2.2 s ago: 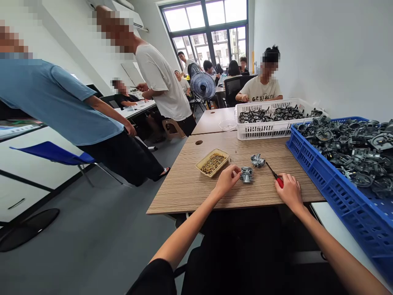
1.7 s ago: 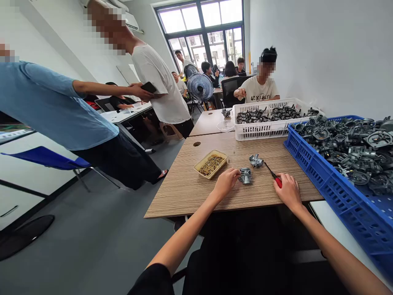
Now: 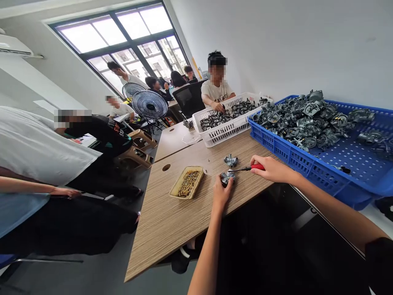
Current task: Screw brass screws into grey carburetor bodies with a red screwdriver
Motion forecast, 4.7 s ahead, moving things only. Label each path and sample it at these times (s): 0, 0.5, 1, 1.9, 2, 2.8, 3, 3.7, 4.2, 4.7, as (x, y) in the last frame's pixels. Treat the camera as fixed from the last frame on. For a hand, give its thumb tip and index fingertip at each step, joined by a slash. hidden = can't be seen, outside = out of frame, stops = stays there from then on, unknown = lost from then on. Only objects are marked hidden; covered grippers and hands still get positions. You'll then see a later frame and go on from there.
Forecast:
red-handled screwdriver: (252, 168) (249, 173) (248, 174) (248, 177) (249, 177) (249, 176) (249, 176) (249, 174) stops
right hand: (252, 169)/(252, 167) (252, 175)/(252, 173) (251, 176)/(250, 173) (252, 180)/(252, 175) (252, 180)/(252, 175) (255, 180)/(254, 175) (255, 179)/(255, 175) (254, 177)/(254, 173) (251, 172)/(254, 171) (253, 172)/(254, 171)

